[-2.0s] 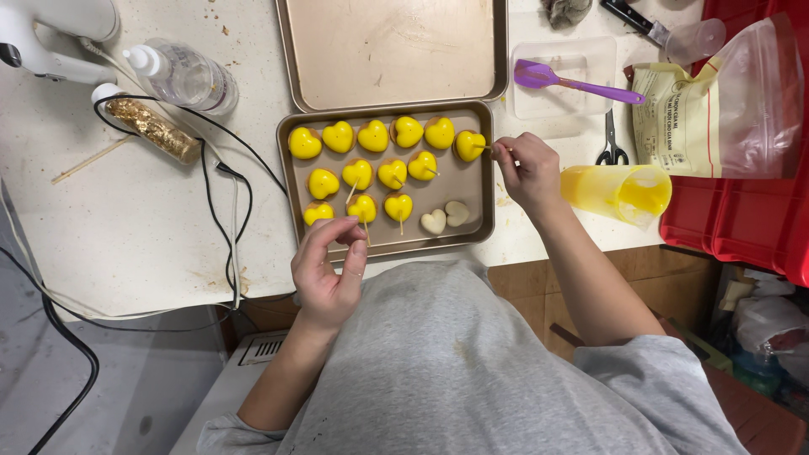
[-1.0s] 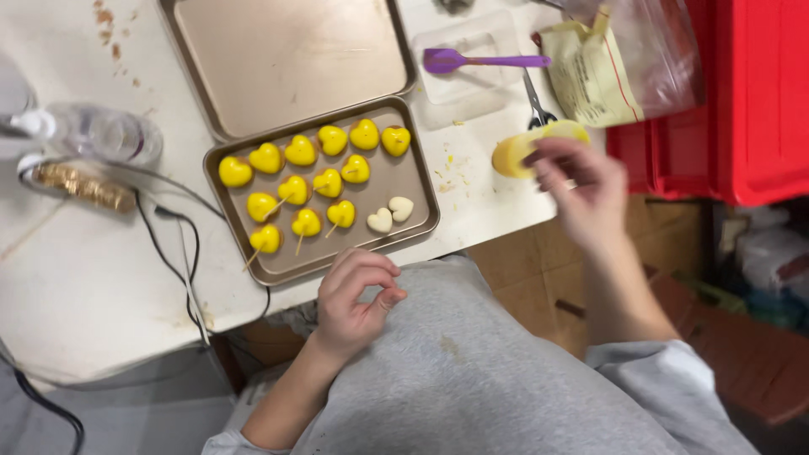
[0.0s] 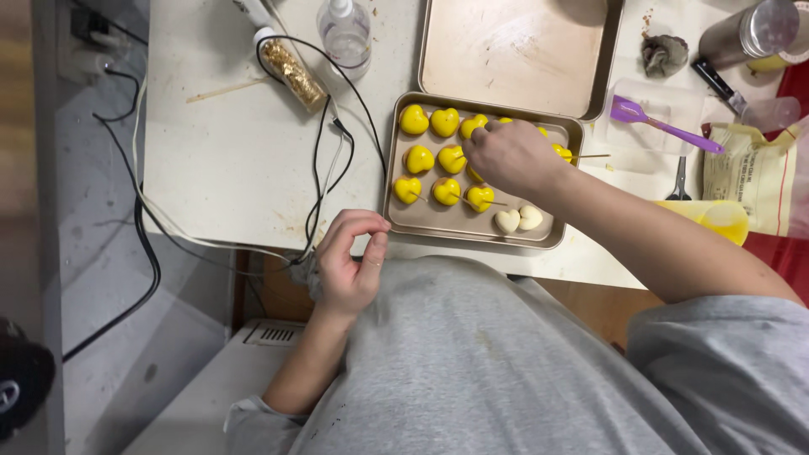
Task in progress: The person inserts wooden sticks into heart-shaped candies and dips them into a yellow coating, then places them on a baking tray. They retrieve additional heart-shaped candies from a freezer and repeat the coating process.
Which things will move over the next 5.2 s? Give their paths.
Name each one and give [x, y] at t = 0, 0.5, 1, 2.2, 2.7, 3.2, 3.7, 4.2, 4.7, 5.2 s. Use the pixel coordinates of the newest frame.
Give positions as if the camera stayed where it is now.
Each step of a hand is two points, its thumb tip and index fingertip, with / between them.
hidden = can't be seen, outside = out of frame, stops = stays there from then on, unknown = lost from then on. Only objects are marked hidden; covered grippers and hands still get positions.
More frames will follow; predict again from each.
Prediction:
heart-shaped candy: [507, 221] [507, 221] [507, 221] [507, 221] [507, 221] [507, 221] [507, 221] [521, 218] [527, 222] [667, 278]
thin wooden stick: [460, 155] [456, 156] [457, 157] [569, 145] [551, 202] [540, 238] [528, 232] [526, 232] [526, 236] [738, 317]
left hand: [382, 227]/[381, 224] [374, 211]/[372, 211] [370, 211]/[368, 210] [396, 262]/[400, 258] [540, 309]/[542, 303] [536, 253]/[562, 261] [528, 246]/[553, 254] [527, 244]/[552, 254] [520, 244]/[539, 253] [653, 322]/[667, 334]
right hand: [484, 158]/[488, 153] [482, 162]/[483, 157] [485, 157]/[489, 157] [602, 164]/[613, 159] [683, 267]/[659, 269] [589, 274]/[570, 281] [567, 266]/[553, 275] [560, 259]/[548, 270] [575, 256]/[551, 257] outside/[783, 356]

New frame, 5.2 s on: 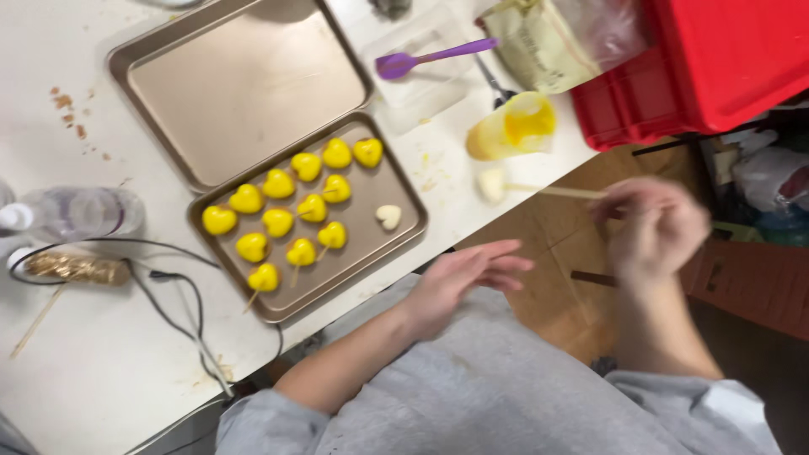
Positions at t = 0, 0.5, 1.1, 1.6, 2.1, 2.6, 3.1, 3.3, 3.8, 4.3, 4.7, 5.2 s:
heart-shaped candy: [492, 185] [495, 139] [533, 117] [534, 108] [532, 111] [531, 114] [530, 118] [543, 107] [514, 117] hidden hidden hidden
thin wooden stick: [556, 191] [532, 127] [598, 101] [597, 91] [593, 95] [589, 99] [586, 102] [615, 90] [569, 95] hidden hidden hidden
plastic cup of yellow coating: [512, 128] [512, 128] [512, 128] [512, 128] [512, 128] [512, 128] [512, 128] [512, 128] [512, 128] [512, 128] [506, 130] [503, 144]
left hand: [482, 253]/[516, 244] [383, 249]/[392, 222] [401, 230]/[414, 212] [396, 201]/[411, 191] [386, 194]/[400, 185] [381, 196]/[393, 187] [387, 202]/[399, 192] [390, 203]/[401, 195] [396, 204]/[405, 196] [433, 188]/[427, 173] [498, 168]/[493, 91] [477, 180]/[492, 101]
right hand: [649, 192]/[618, 200] [543, 123]/[544, 123] [622, 91]/[623, 93] [627, 75]/[624, 86] [527, 139]/[529, 134] [532, 130]/[535, 126] [610, 89]/[610, 94] [649, 67]/[646, 91] [591, 72]/[586, 82] [526, 114]/[530, 118] [523, 129]/[525, 130] [524, 149]/[528, 142]

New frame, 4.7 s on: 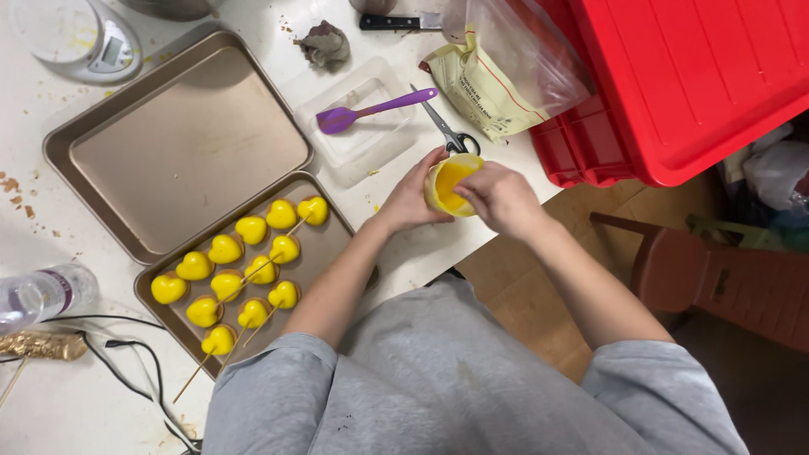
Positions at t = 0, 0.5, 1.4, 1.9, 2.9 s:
heart-shaped candy: hidden hidden [449, 184] [437, 171] [462, 179]
thin wooden stick: hidden hidden [475, 183] [469, 168] [495, 169]
plastic cup of yellow coating: [453, 185] [446, 199] [443, 190] [437, 180] [451, 186]
left hand: [451, 220]/[440, 146] [431, 232]/[439, 155] [435, 217]/[416, 143] [455, 208]/[401, 148] [405, 242]/[394, 214]
right hand: [459, 191]/[463, 190] [457, 214]/[462, 207] [495, 188]/[499, 184] [490, 162]/[493, 164] [514, 156]/[520, 163]

